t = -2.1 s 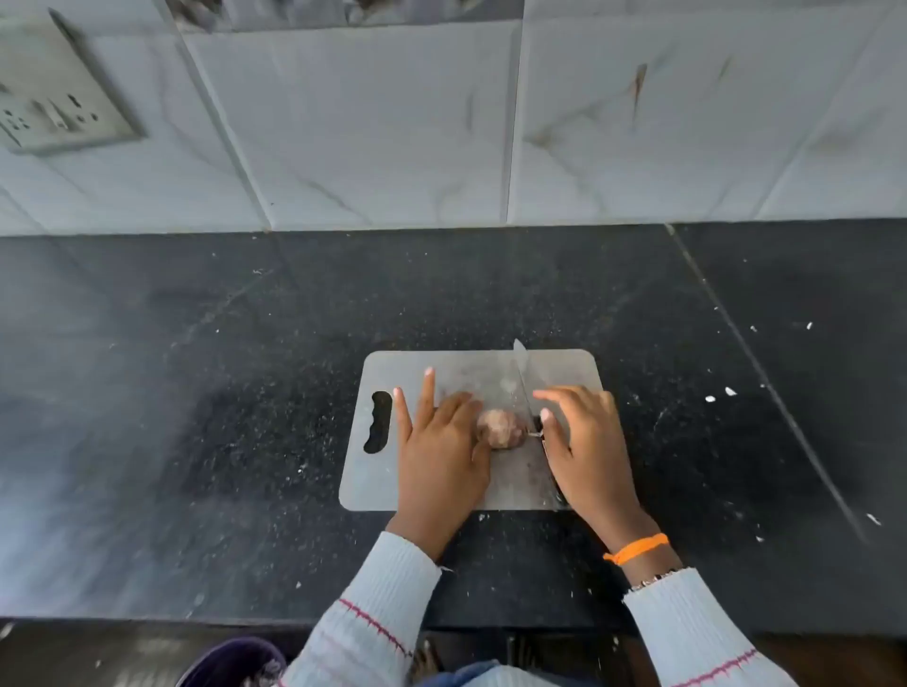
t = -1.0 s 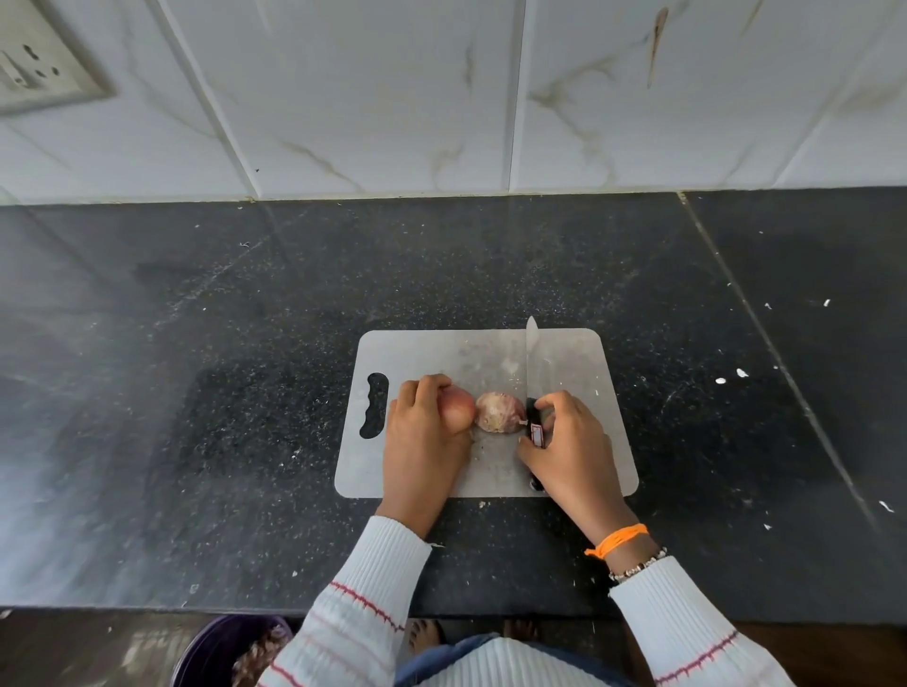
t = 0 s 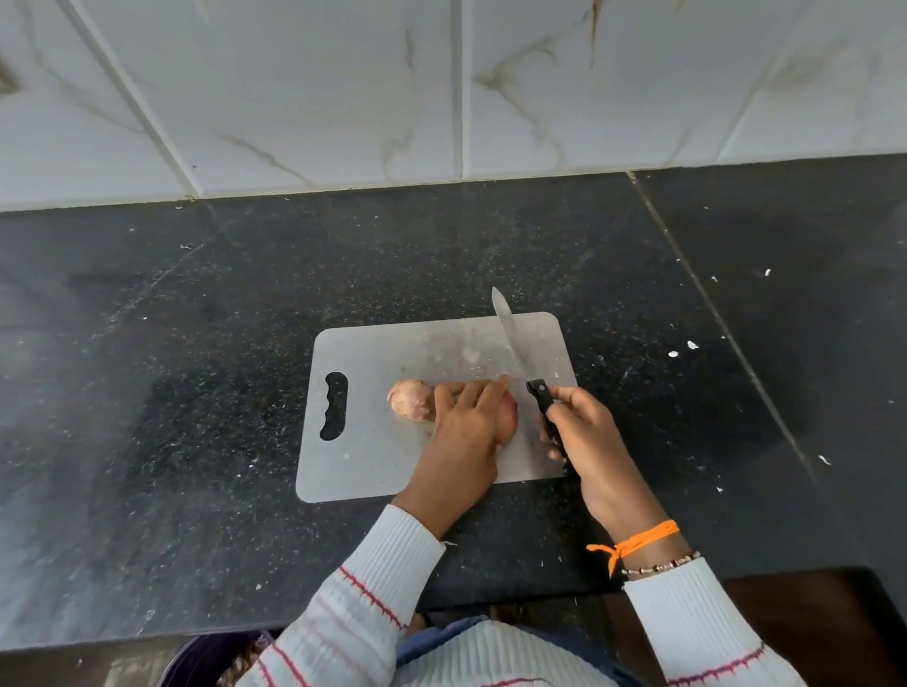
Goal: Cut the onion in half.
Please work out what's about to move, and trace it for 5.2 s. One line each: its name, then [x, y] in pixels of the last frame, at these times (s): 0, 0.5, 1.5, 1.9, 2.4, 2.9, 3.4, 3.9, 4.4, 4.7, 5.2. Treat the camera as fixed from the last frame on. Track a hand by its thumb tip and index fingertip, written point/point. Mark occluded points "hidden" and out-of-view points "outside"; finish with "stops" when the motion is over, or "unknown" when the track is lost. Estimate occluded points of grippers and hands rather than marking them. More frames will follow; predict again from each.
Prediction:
black-handled knife: [533, 377] [550, 397] [503, 355] [502, 346] [506, 346] [509, 356] [510, 352] [500, 367] [493, 366] [493, 364] [497, 379]
red onion: [495, 416] [486, 390] [483, 378] [487, 378] [487, 377] [485, 374] [477, 379] [483, 407] [477, 390] stops
left hand: [485, 430]/[502, 362] [493, 401]/[483, 358] [471, 392]/[481, 348] [478, 392]/[488, 359] [477, 391]/[488, 353] [478, 385]/[482, 346] [468, 389]/[464, 353] [494, 413]/[481, 375] [488, 409]/[475, 372] [483, 406]/[478, 371] [476, 402]/[472, 370]
right hand: [545, 408]/[532, 391] [553, 429]/[549, 397] [525, 459]/[520, 388] [534, 424]/[521, 377] [524, 431]/[515, 384] [520, 443]/[511, 386] [525, 417]/[518, 374] [522, 425]/[514, 384] [522, 448]/[511, 399] [517, 462]/[507, 398] [516, 454]/[502, 402]

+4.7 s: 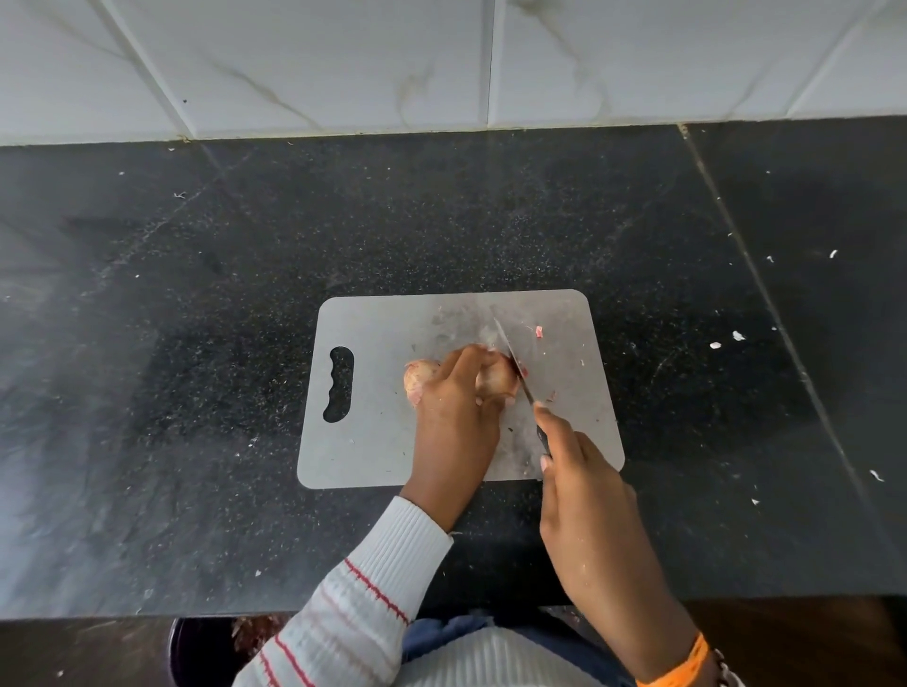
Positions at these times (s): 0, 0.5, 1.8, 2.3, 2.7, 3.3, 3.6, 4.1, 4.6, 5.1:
black-handled knife: [527, 392] [527, 403] [509, 319] [534, 398] [534, 404] [527, 397] [528, 399] [523, 401] [529, 412] [535, 404]
red onion: [495, 377] [495, 377] [482, 384] [484, 380] [490, 376] [492, 375] [494, 375] [492, 379] [483, 360] [505, 365]
left hand: [499, 396]/[496, 358] [491, 391]/[489, 355] [462, 408]/[487, 348] [480, 390]/[473, 334] [498, 392]/[481, 345] [482, 395]/[485, 345] [482, 392]/[485, 343] [505, 397]/[486, 357] [506, 357]/[474, 332] [498, 349]/[508, 356]
right hand: [535, 465]/[527, 394] [533, 454]/[521, 396] [520, 354]/[519, 321] [552, 450]/[544, 391] [550, 469]/[544, 397] [541, 463]/[538, 378] [541, 464]/[534, 386] [541, 472]/[533, 393] [543, 468]/[540, 391] [542, 458]/[534, 383]

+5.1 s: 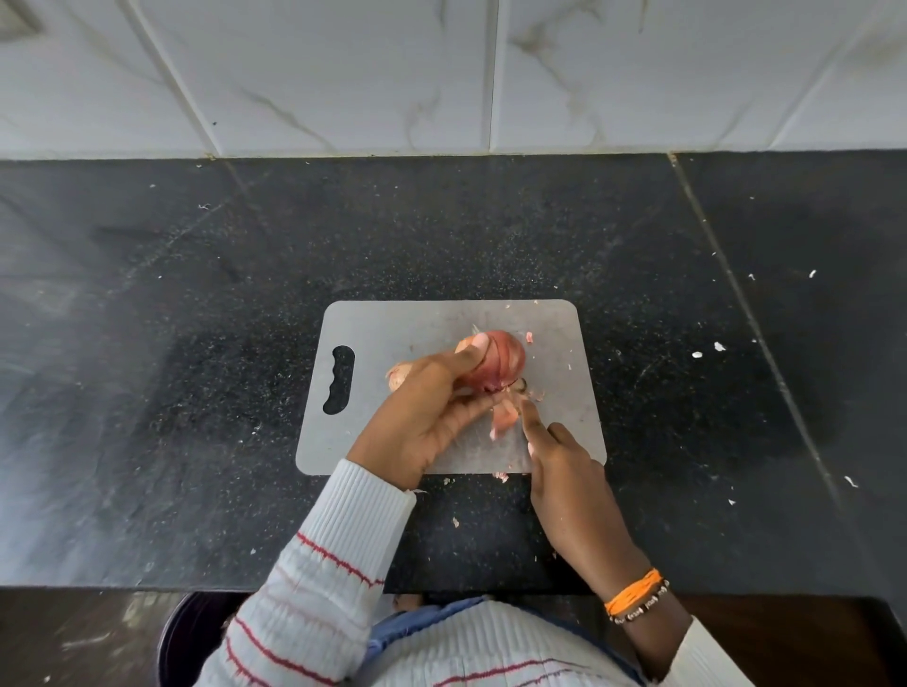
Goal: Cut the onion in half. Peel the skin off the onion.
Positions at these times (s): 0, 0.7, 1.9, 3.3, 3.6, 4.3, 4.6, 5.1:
black-handled knife: [522, 401] [499, 367] [557, 361] [544, 357] stops
red onion: [493, 361] [460, 339] [465, 343] [529, 388] [531, 391] [526, 392] [519, 394] [511, 398]
large curled piece of onion skin: hidden hidden hidden [463, 383] [478, 384] [451, 409] stops
left hand: [486, 345]/[496, 354] [442, 333]/[488, 328] [452, 325]/[467, 336] [475, 364]/[480, 353] [466, 390]/[489, 345] [514, 389]/[513, 371] [502, 386]/[504, 378] [486, 380]/[495, 382]
right hand: [527, 452]/[521, 380] [515, 429]/[513, 362] [565, 407]/[562, 346] [535, 387]/[518, 362] [519, 386]/[521, 369] [494, 416]/[517, 353] [490, 416]/[512, 354] [483, 426]/[504, 361]

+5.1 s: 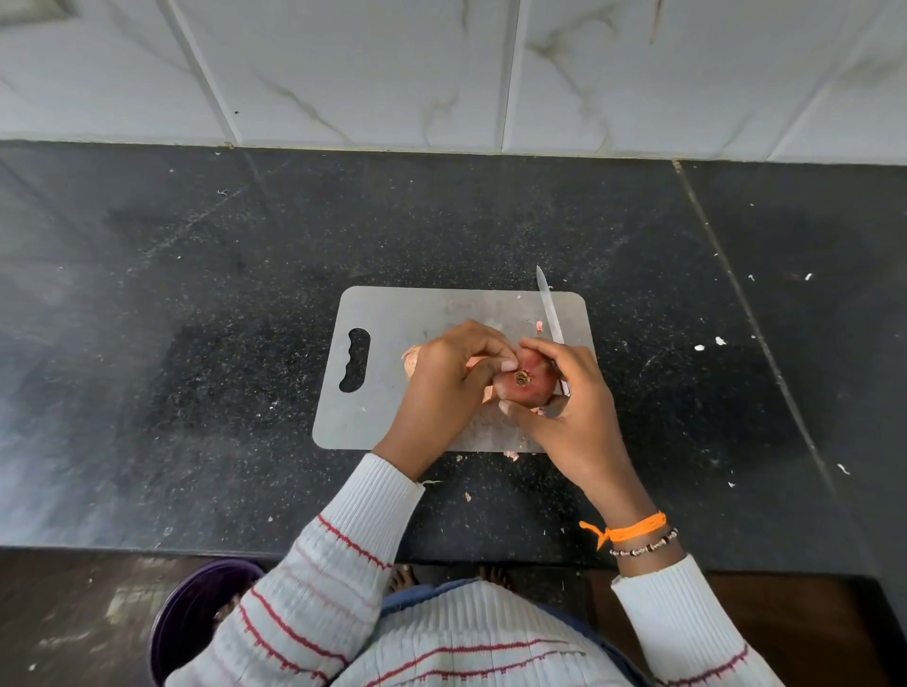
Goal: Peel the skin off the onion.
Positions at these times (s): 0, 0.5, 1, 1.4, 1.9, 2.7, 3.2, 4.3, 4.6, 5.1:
red onion: [526, 377] [517, 381] [534, 384] [529, 390] [523, 387] [519, 388] [521, 383] [518, 381] [526, 380] [546, 389]
large curled piece of onion skin: [480, 375] [480, 375] [480, 375] [480, 375] [480, 375] [480, 375] [480, 375] [480, 375] [480, 375] [470, 340]
left hand: [502, 359]/[511, 361] [483, 351]/[495, 358] [482, 367]/[499, 345] [522, 379]/[520, 363] [504, 368]/[514, 357] [501, 376]/[494, 376] [480, 360]/[488, 356] [479, 375]/[498, 354] [484, 365]/[502, 346] [500, 362]/[511, 335]
right hand: [498, 403]/[520, 341] [493, 412]/[512, 349] [506, 407]/[525, 347] [509, 410]/[525, 360] [513, 410]/[518, 362] [502, 416]/[513, 363] [518, 418]/[524, 358] [504, 412]/[522, 357] [514, 409]/[527, 352] [511, 410]/[536, 350]

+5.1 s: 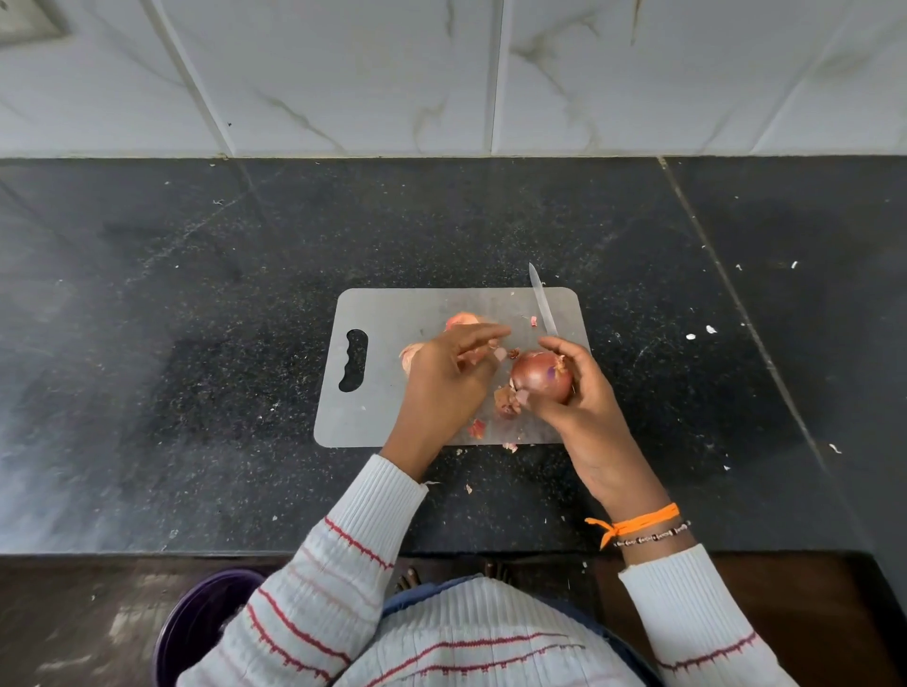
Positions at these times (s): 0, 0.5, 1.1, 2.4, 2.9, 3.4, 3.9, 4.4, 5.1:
red onion: [541, 380] [534, 385] [525, 381] [521, 367] [498, 349] [496, 361] [498, 367] [520, 369] [548, 365]
large curled piece of onion skin: [465, 329] [451, 299] stops
left hand: [496, 355]/[506, 329] [523, 377]/[524, 356] [488, 366]/[502, 353] [507, 372]/[517, 346] [490, 354]/[499, 345] [520, 377]/[494, 341] [528, 390]/[495, 346] [508, 353]/[504, 350] [521, 344]/[521, 325]
right hand: [508, 401]/[531, 342] [502, 414]/[521, 351] [491, 409]/[512, 351] [552, 355]/[537, 334] [530, 378]/[533, 331] [522, 355]/[524, 349] [524, 368]/[525, 361] [506, 402]/[518, 339] [514, 394]/[544, 332]

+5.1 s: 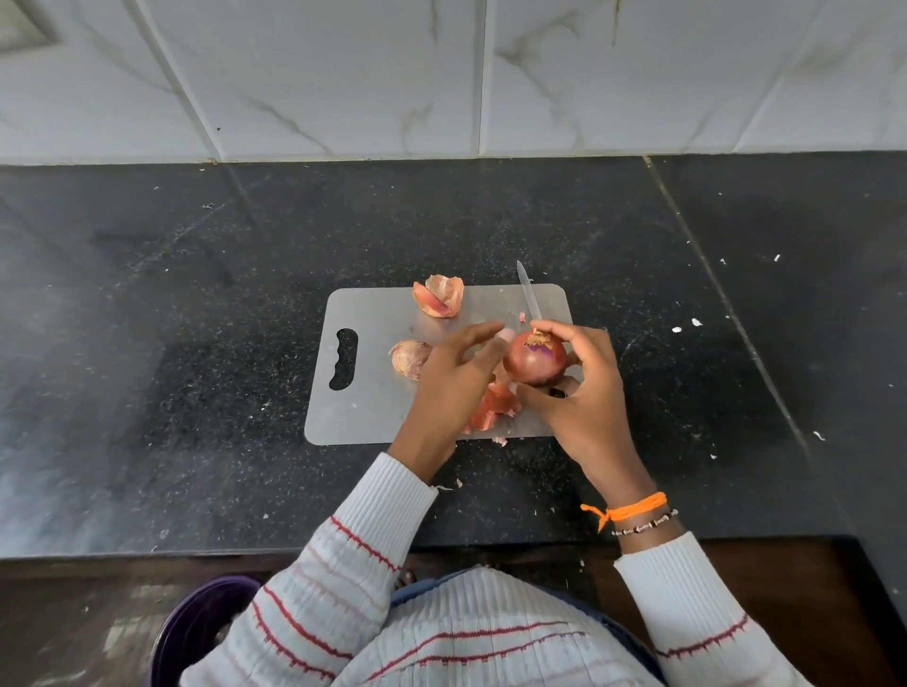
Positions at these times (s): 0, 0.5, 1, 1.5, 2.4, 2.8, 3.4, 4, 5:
red onion: [534, 357] [506, 354] [502, 357] [490, 351] [488, 350] [481, 356] [483, 355] [484, 357] [494, 351]
left hand: [507, 337]/[507, 319] [528, 372]/[509, 322] [516, 371]/[501, 330] [503, 367]/[487, 325] [510, 369]/[491, 323] [504, 376]/[481, 333] [504, 380]/[488, 330] [504, 380]/[479, 332] [519, 379]/[488, 330]
right hand: [501, 387]/[529, 325] [525, 357]/[536, 346] [537, 350]/[537, 344] [509, 347]/[514, 334] [513, 343]/[514, 338] [511, 344]/[513, 345] [505, 347]/[505, 335] [532, 354]/[530, 347] [533, 350]/[522, 336]

